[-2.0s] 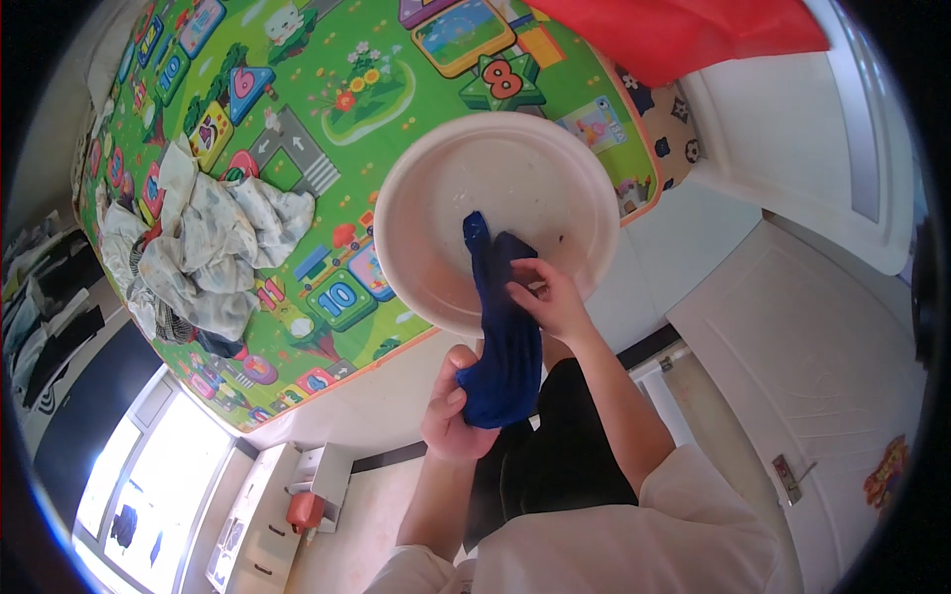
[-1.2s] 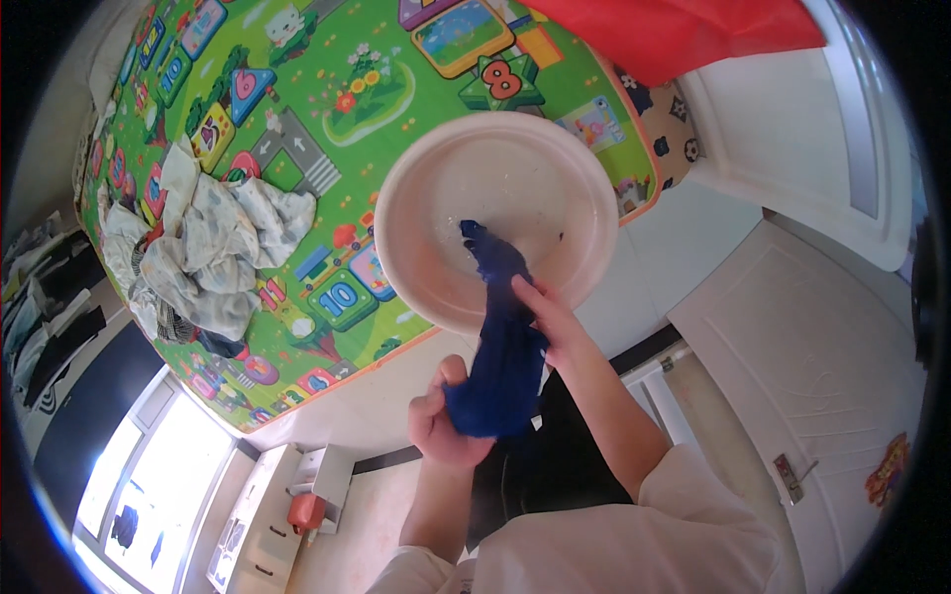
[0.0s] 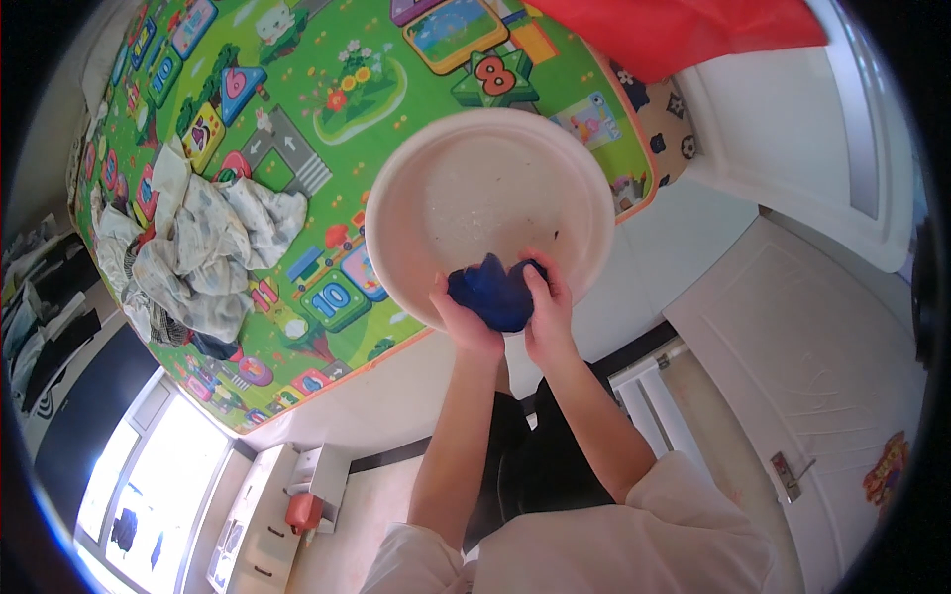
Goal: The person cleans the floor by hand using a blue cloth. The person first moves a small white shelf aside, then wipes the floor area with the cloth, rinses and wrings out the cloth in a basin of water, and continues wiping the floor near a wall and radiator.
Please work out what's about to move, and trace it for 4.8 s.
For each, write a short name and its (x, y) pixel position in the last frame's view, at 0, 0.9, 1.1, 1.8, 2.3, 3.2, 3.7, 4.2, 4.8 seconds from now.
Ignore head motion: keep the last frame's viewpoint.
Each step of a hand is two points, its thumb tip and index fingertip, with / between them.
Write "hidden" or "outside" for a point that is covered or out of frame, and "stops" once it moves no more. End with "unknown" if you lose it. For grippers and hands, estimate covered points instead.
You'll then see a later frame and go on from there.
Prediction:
blue cloth: (496, 294) (481, 265) (495, 267) (512, 290) (498, 299) (488, 301) (488, 263) (500, 257) (489, 273)
left hand: (440, 275)/(470, 257) (474, 246)/(487, 262) (463, 246)/(472, 246) (492, 294)/(473, 269) (501, 323)/(511, 309) (480, 267)/(487, 303) (471, 241)/(467, 261) (487, 239)/(480, 246) (473, 285)/(472, 252)
right hand: (528, 268)/(528, 254) (492, 247)/(493, 256) (512, 238)/(513, 241) (535, 265)/(529, 239) (538, 264)/(529, 209) (501, 296)/(502, 272) (494, 268)/(491, 261) (498, 269)/(489, 259) (526, 256)/(513, 236)

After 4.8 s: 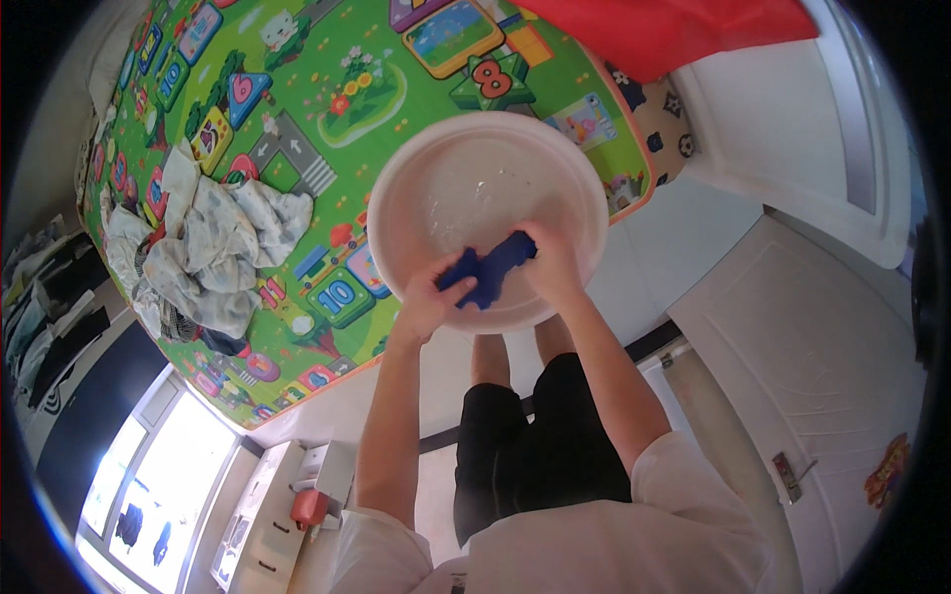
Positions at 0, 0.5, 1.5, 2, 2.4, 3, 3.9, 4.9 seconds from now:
blue cloth: (487, 270) (497, 267) (484, 299) (505, 316) (505, 299) (496, 269) (513, 298) (501, 274)
left hand: (472, 282)/(472, 250) (490, 294)/(480, 271) (485, 321)/(512, 309) (483, 347)/(516, 348) (530, 323)/(523, 295) (504, 287)/(495, 274) (534, 318)/(526, 299) (523, 294)/(518, 288)
right hand: (524, 254)/(511, 234) (529, 253)/(521, 226) (563, 240)/(493, 223) (514, 296)/(485, 297) (492, 284)/(488, 277) (486, 272)/(480, 246) (476, 245)/(486, 259) (492, 229)/(495, 239)

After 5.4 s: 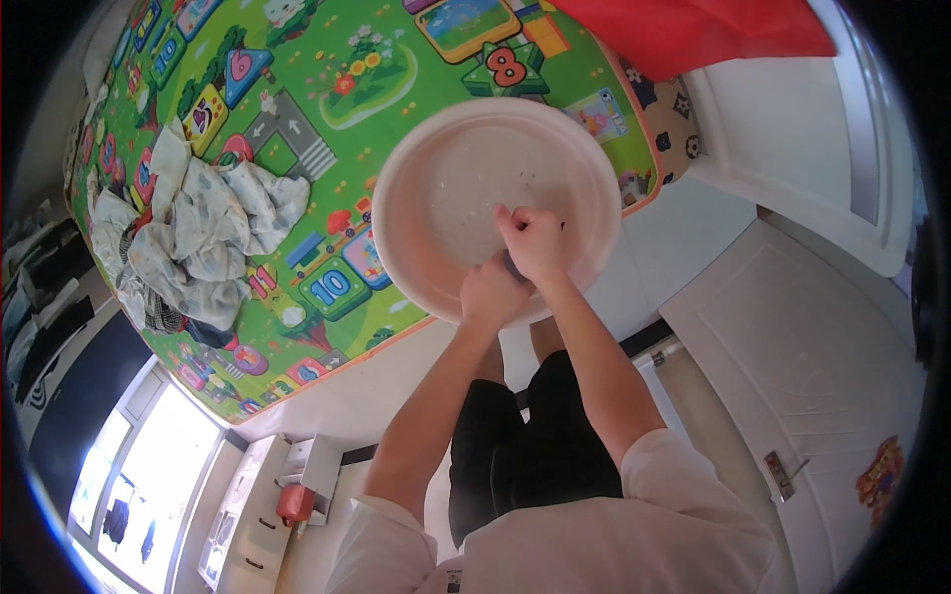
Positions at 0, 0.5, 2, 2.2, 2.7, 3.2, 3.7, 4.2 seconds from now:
blue cloth: (513, 266) (509, 250) (316, 468) (317, 492) (358, 526) (414, 541) (407, 539) (411, 553)
left hand: (537, 276)/(512, 266) (521, 284)/(514, 254) (264, 502)/(262, 473) (272, 509)/(275, 483) (344, 569)/(333, 544) (425, 567)/(413, 551) (425, 547)/(418, 538) (421, 565)/(412, 556)
right hand: (494, 210)/(509, 235) (526, 218)/(518, 200) (362, 418)/(346, 398) (321, 447)/(305, 433) (384, 483)/(384, 467) (408, 525)/(389, 514) (399, 544)/(394, 529) (406, 555)/(391, 536)

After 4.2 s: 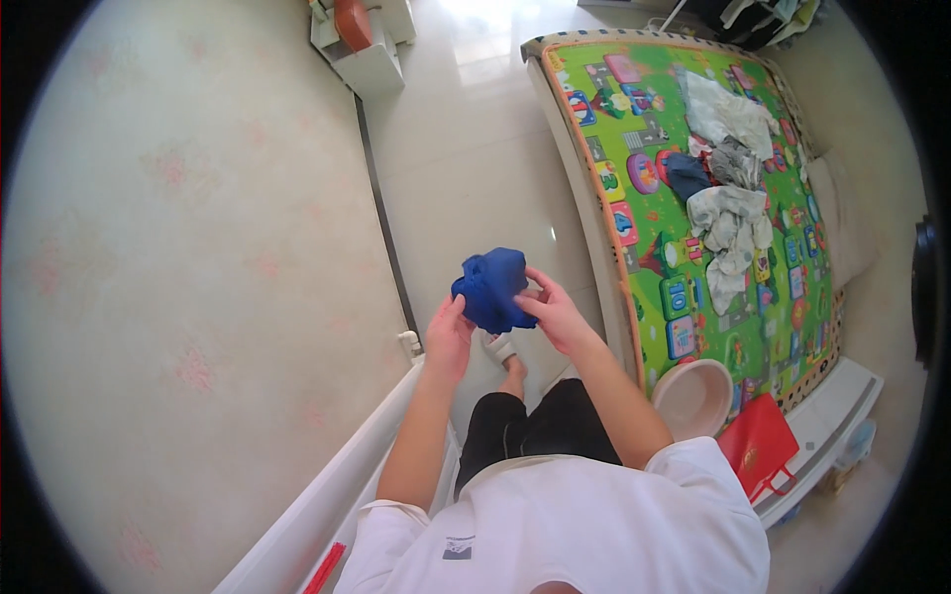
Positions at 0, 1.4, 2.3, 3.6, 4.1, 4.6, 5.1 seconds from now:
blue cloth: (493, 290) (491, 213) (448, 183) (454, 145) (465, 166) (468, 178) (465, 165)
left hand: (457, 293)/(472, 283) (419, 261)/(424, 250) (394, 224)/(395, 228) (417, 154)/(415, 151) (433, 170)/(429, 166) (438, 181)/(429, 173) (427, 176)/(430, 173)
right hand: (517, 294)/(516, 267) (541, 175)/(535, 172) (517, 153)/(512, 147) (496, 131)/(498, 129) (498, 149)/(499, 147) (499, 162)/(498, 158) (502, 150)/(500, 148)

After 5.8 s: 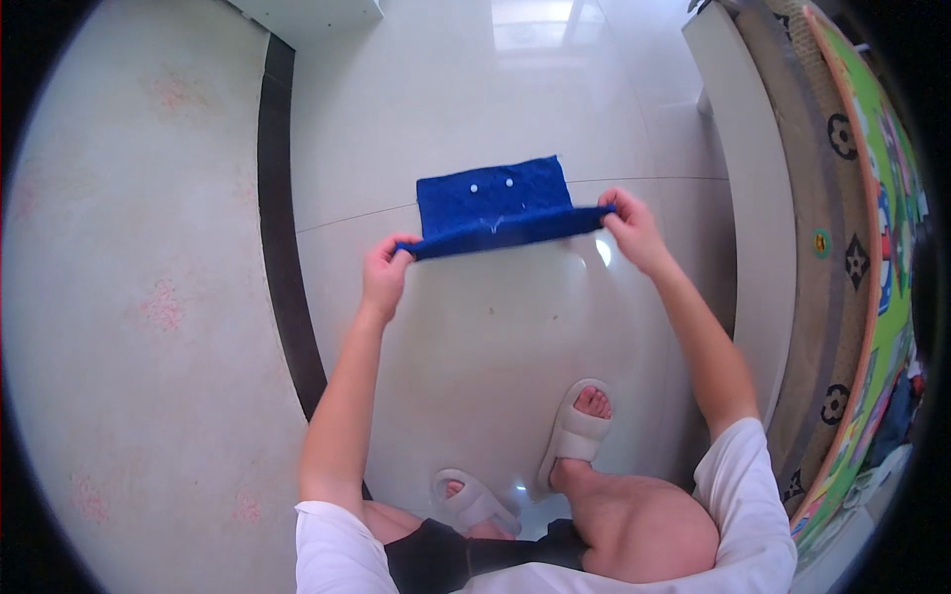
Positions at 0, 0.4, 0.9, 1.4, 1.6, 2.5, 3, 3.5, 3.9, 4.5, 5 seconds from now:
blue cloth: (495, 212) (494, 217) (492, 212) (497, 231) (479, 161) (487, 204) (526, 173) (600, 182) (489, 196) (695, 276) (559, 245)
left hand: (408, 251)/(419, 240) (412, 214)/(411, 195) (450, 221)/(440, 182) (443, 240)/(440, 227) (417, 191)/(424, 171) (423, 259)/(393, 232) stops
right hand: (603, 216)/(600, 211) (582, 186)/(575, 172) (534, 206)/(524, 171) (560, 220)/(551, 207) (551, 169)/(541, 159) (484, 234)/(453, 217) (495, 170)/(517, 133) (587, 173)/(604, 137) (471, 211)/(471, 163) (704, 252)/(730, 248) (539, 262)/(544, 216)

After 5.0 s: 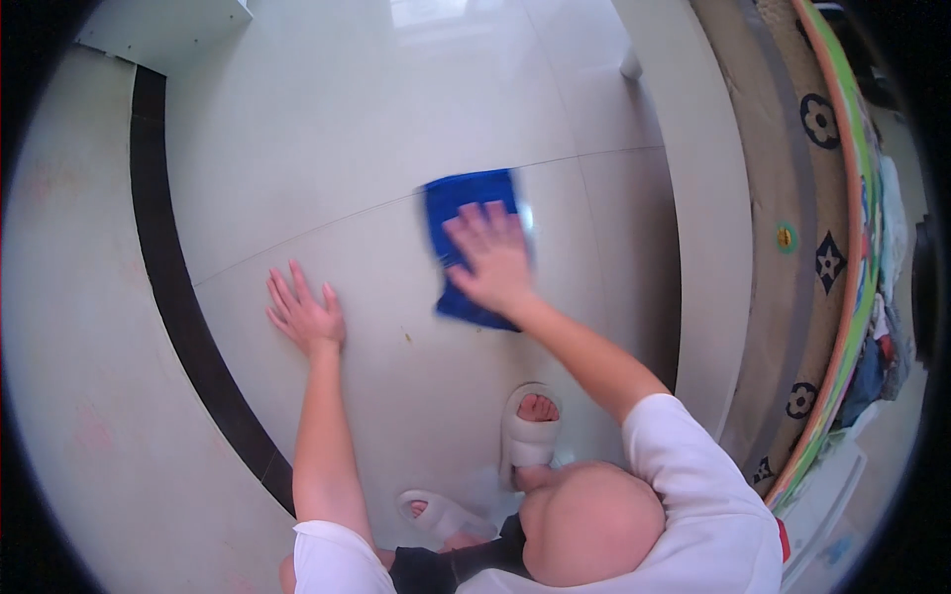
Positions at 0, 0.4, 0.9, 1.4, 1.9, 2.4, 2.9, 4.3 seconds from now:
blue cloth: (475, 248) (521, 258) (632, 365) (513, 213) (640, 316) (497, 176) (479, 262) (273, 221)
left hand: (326, 285)/(290, 260) (308, 300)/(273, 276) (298, 408)/(271, 409) (300, 401)/(273, 404) (299, 406)/(273, 407) (302, 412)/(275, 411) (316, 411)/(283, 411) (324, 393)/(291, 397)
right hand: (456, 269)/(453, 218) (509, 263)/(509, 220) (646, 346)/(666, 352) (487, 211)/(507, 171) (647, 294)/(676, 289) (468, 169)/(485, 125) (485, 280)/(456, 243) (253, 232)/(236, 197)

